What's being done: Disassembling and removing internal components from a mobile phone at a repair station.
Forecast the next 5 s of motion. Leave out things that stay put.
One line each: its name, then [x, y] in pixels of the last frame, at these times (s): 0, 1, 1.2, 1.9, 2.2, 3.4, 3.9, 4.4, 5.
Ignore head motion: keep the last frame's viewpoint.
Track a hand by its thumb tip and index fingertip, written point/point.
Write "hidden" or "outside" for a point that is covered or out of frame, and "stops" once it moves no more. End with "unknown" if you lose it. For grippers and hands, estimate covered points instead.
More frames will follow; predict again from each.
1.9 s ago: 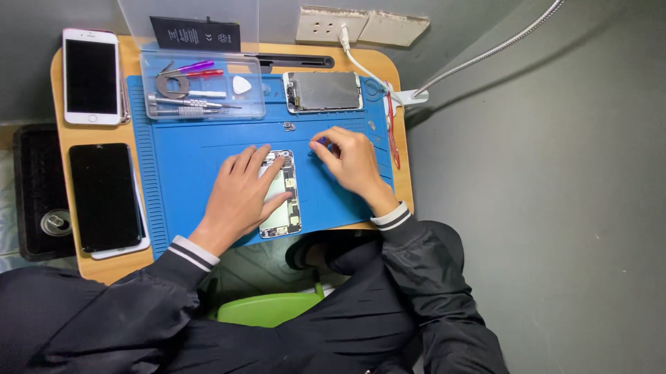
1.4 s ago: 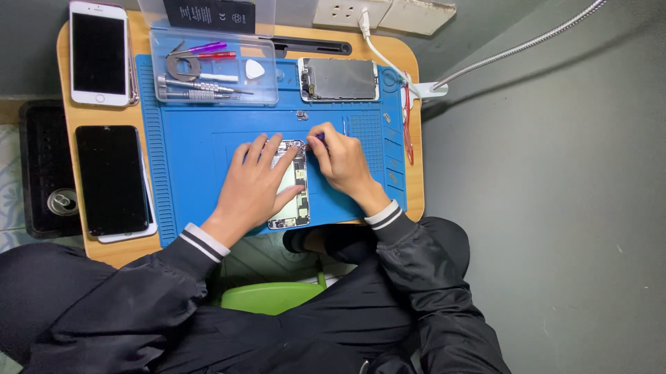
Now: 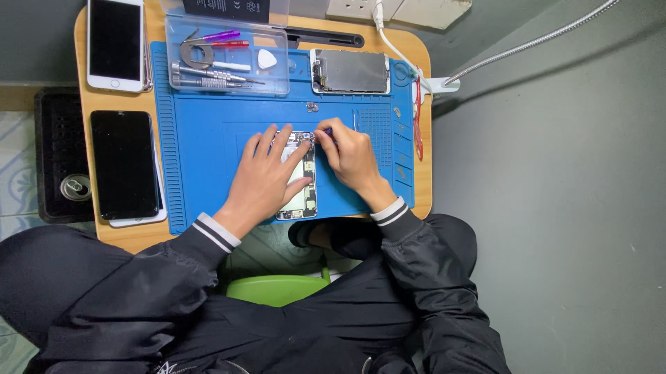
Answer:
blue-handled small screwdriver: [326, 132] [317, 137] [317, 133] [315, 131] [312, 132] [316, 131] [312, 130] [311, 130] [307, 132]
right hand: [318, 130]/[319, 134] [313, 135]/[311, 124] [321, 129]/[314, 114] [316, 132]/[310, 116] [319, 131]/[312, 114] stops

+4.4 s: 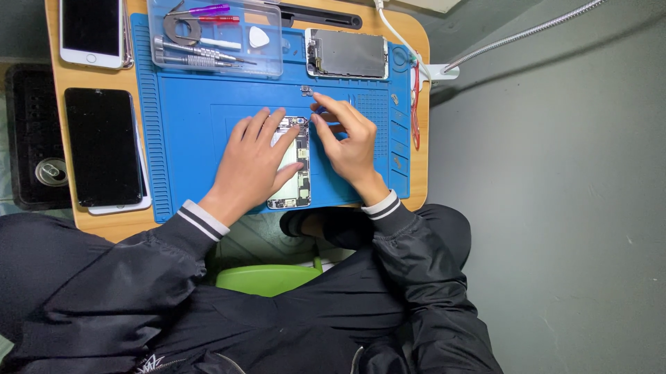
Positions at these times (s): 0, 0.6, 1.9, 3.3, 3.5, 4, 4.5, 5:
blue-handled small screwdriver: [314, 110] [312, 112] [316, 117] [386, 105] stops
curved metal tweezers: [355, 101] [355, 101] [355, 101] [355, 101] [355, 101] [354, 134] [356, 130] [346, 129]
left hand: [300, 162]/[296, 127] [300, 161]/[296, 127] [297, 144]/[294, 138] [295, 143]/[297, 143] [296, 144]/[297, 145] [297, 146]/[293, 149] stops
right hand: [315, 115]/[314, 91] [317, 112]/[311, 93] [326, 111]/[334, 93] [384, 109]/[385, 108] [349, 113]/[360, 115] [358, 114]/[351, 108] [334, 134]/[330, 135] [323, 137]/[324, 134]

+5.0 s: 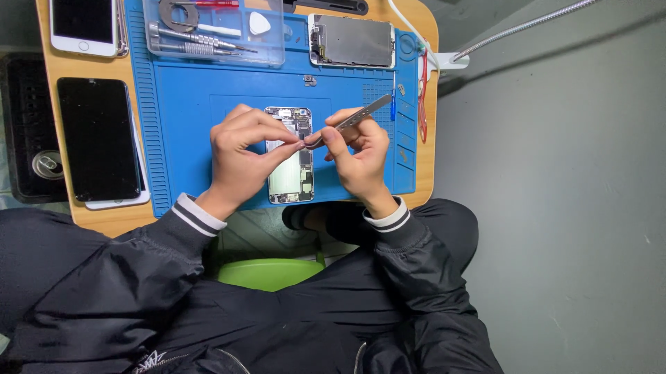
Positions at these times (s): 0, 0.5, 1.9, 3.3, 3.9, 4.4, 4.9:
curved metal tweezers: [351, 121] [347, 122] [362, 101] [335, 126] [334, 129] [334, 131] [352, 122]
left hand: [298, 139]/[295, 142] [300, 140]/[296, 143] [302, 146]/[297, 150] [295, 151]/[292, 125] stops
right hand: [326, 129]/[328, 126] [319, 129]/[323, 127] [343, 93]/[346, 96] [320, 119]/[317, 119] [319, 120]/[318, 121] [317, 121]/[316, 123] [331, 109]/[333, 110]

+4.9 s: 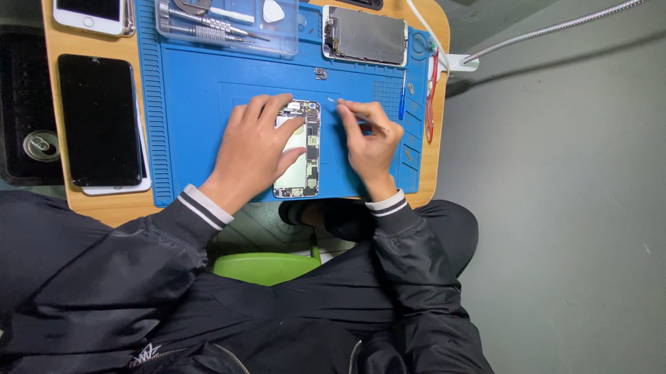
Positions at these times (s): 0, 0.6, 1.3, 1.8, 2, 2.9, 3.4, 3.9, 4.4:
curved metal tweezers: [360, 118] [370, 107] [383, 101] [379, 99] [371, 101] [371, 102] [370, 101] [390, 96] [381, 102]
right hand: [340, 104]/[341, 106] [355, 94]/[356, 97] [369, 88]/[372, 90] [363, 87]/[364, 90] [353, 89]/[356, 91] [357, 90]/[358, 93] [355, 89]/[357, 92] [386, 83]/[383, 78] [383, 99]/[374, 86]

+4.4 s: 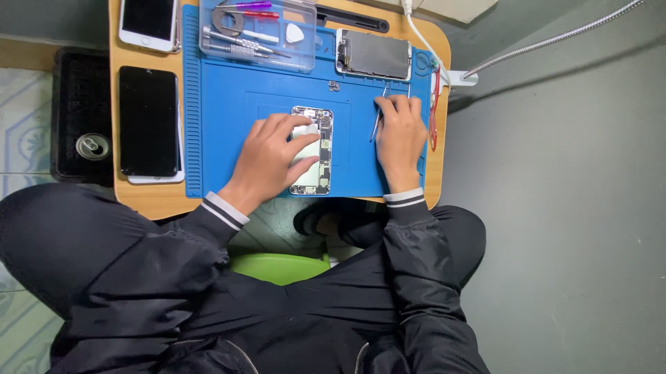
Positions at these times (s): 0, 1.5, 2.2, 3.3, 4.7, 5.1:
blue-handled small screwdriver: [409, 91] [409, 91] [409, 91] [411, 98] [327, 108] [328, 105]
left hand: [314, 157]/[315, 137] [344, 274]/[320, 280] [308, 251]/[299, 251] [312, 176]/[296, 181] [313, 151]/[308, 120] [315, 149]/[307, 120]
right hand: [385, 115]/[377, 103] [313, 183]/[296, 186] [244, 309]/[225, 283] [405, 101]/[411, 106] [321, 106]/[321, 109] [321, 104]/[321, 107]

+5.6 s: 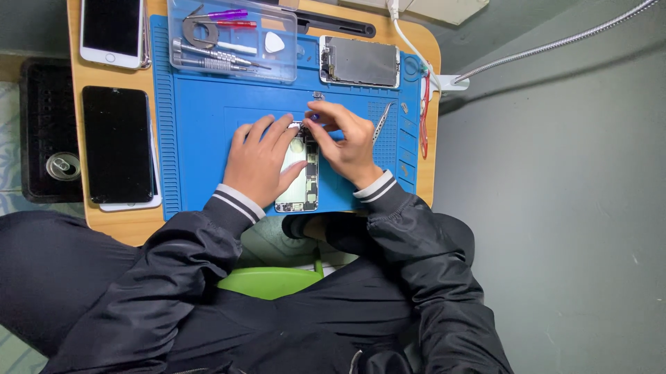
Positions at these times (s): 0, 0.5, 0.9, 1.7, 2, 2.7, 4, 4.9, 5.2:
blue-handled small screwdriver: [312, 117] [310, 117] [311, 118] [307, 120] [307, 120] [323, 119] [409, 108] [404, 96] [404, 96]
curved metal tweezers: [381, 124] [381, 124] [381, 124] [381, 124] [381, 124] [381, 124] [381, 124] [380, 135] [374, 138]
left hand: [303, 159]/[294, 129] [303, 160]/[291, 128] [300, 162]/[291, 131] [302, 160]/[292, 133] [303, 160]/[292, 133] [301, 146]/[297, 132] [308, 145]/[310, 144] [307, 148]/[307, 145] [306, 147]/[304, 147]
right hand: [307, 118]/[307, 103] [313, 114]/[305, 98] [311, 117]/[305, 103] [307, 119]/[300, 108] [309, 119]/[302, 106] [331, 113]/[337, 91] [414, 115]/[417, 115] [392, 128]/[383, 126] [384, 134]/[378, 133]

